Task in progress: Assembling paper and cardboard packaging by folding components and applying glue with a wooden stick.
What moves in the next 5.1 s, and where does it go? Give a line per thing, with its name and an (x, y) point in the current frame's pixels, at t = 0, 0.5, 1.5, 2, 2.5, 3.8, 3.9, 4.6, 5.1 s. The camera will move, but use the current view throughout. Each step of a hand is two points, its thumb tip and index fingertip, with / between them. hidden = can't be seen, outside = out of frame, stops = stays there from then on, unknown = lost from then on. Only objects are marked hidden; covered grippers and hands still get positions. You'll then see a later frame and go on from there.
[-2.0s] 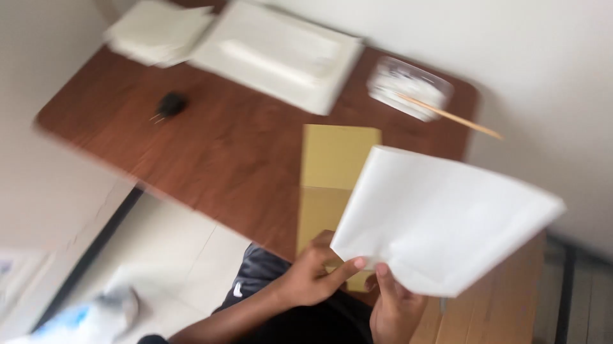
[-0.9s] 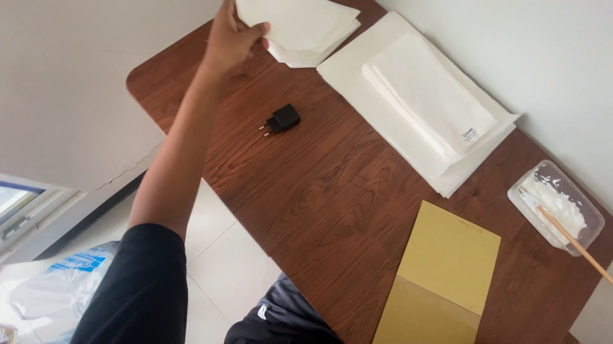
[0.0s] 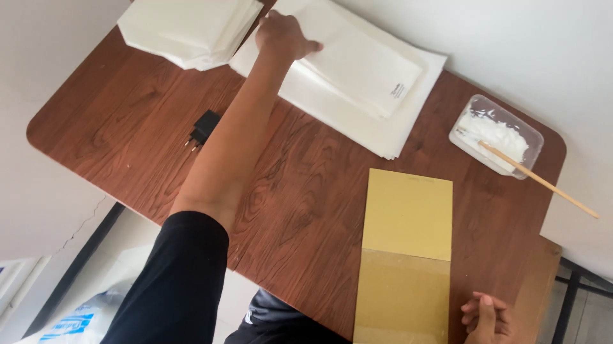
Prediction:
bundle of folded white printed papers: (354, 57) (348, 61) (401, 326) (471, 264) (521, 219) (357, 74) stops
white paper sheet: hidden hidden (380, 77) (323, 41) (293, 183) (296, 263) (301, 269) (336, 313) (410, 302)
yellow cardboard template: (406, 256) (406, 256) (406, 256) (406, 256) (406, 256) (403, 267) (401, 265) (482, 310) outside
left hand: (325, 44)/(288, 33) (321, 57)/(290, 27) (345, 339)/(334, 324) (320, 75)/(298, 85) (282, 250)/(303, 245) (308, 319)/(317, 300) (316, 334)/(323, 310) (375, 338)/(376, 311) outside

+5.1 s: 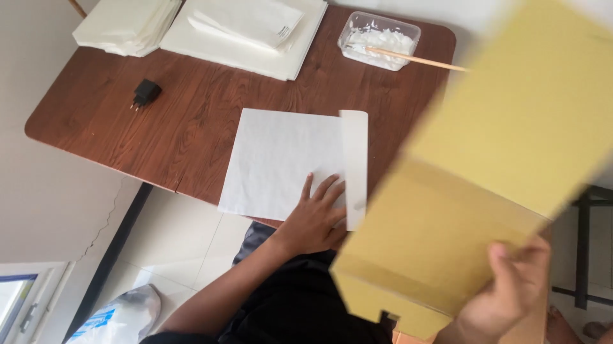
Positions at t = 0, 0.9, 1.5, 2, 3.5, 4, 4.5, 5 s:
white paper sheet: (292, 167) (317, 176) (311, 179) (309, 174) (299, 179) stops
yellow cardboard template: (474, 186) (367, 143) (359, 136) (356, 133) (349, 132) (349, 127) stops
left hand: (341, 223)/(345, 213) (266, 180)/(262, 155) (261, 181)/(256, 157) (260, 178)/(245, 149) (261, 168)/(255, 137) stops
right hand: (491, 252)/(512, 236) (390, 161)/(397, 141) (388, 159)/(403, 137) (376, 164)/(382, 147) (360, 182)/(371, 167) (349, 192)/(351, 172) stops

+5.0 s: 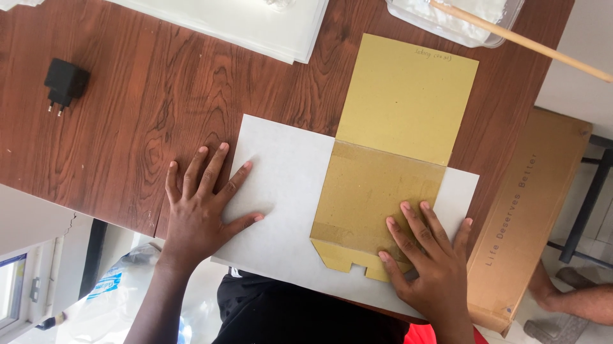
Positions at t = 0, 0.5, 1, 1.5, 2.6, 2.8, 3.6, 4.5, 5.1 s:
white paper sheet: (312, 208) (312, 208) (312, 208) (301, 199) (363, 217) (366, 225) (362, 221) stops
left hand: (264, 215)/(249, 164) (262, 215)/(247, 162) (222, 228)/(215, 206) (219, 258)/(209, 271) (396, 323)/(408, 324) (367, 245)/(380, 227) (361, 225)/(373, 177) (358, 226)/(382, 176) (362, 229)/(386, 177)
right hand: (383, 250)/(388, 222) (381, 250)/(388, 222) (385, 256)/(391, 230) (381, 260)/(387, 231) (407, 247)/(404, 223) (407, 243)/(405, 222) (433, 286)/(445, 281) (426, 235)/(441, 204) (404, 235)/(413, 198)

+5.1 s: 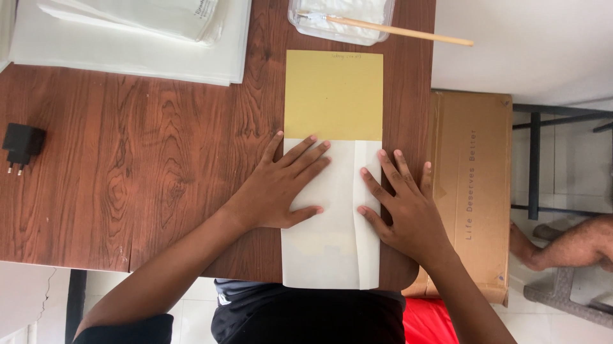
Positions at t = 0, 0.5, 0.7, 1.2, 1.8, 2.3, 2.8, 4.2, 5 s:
white paper sheet: (331, 212) (316, 222) (315, 222) (314, 219) (312, 225) (317, 220) (314, 220) (314, 215) (316, 215)
wooden glue stick: (393, 30) (393, 30) (393, 30) outside (463, 60) (429, 256) (419, 246) (420, 249) (424, 248)
left hand: (321, 210)/(330, 160) (327, 201)/(341, 163) (327, 204)/(337, 161) (319, 186)/(320, 161) (316, 191)/(320, 159) (321, 206)/(321, 162) (322, 209)/(321, 162) (326, 250)/(330, 160) (328, 249)/(330, 159)
right hand: (360, 208)/(358, 173) (422, 109)/(407, 103) (443, 38)/(424, 37) outside (560, 81)/(523, 85) (459, 298)/(453, 277) (436, 273)/(431, 257) (440, 279)/(432, 257) (440, 271)/(424, 250)

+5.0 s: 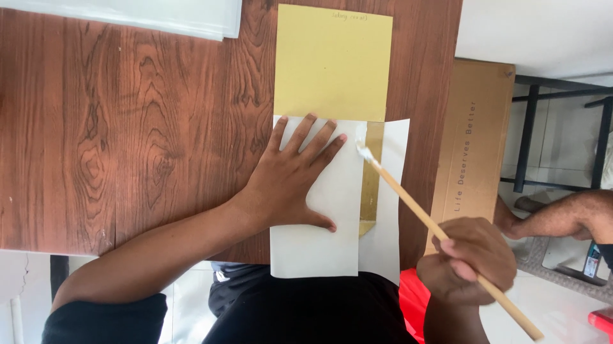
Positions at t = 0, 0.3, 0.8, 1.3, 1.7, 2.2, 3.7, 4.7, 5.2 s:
wooden glue stick: (448, 241) (454, 239) (462, 240) (474, 256) (452, 132) (439, 264) (468, 226) (461, 277) (448, 280)
right hand: (471, 270)/(448, 243) (478, 265)/(456, 239) (492, 269)/(468, 241) (533, 284)/(506, 259) (464, 117)/(441, 133) (476, 304)/(446, 273) (493, 243)/(475, 223) (501, 328)/(479, 284) (514, 337)/(483, 303)

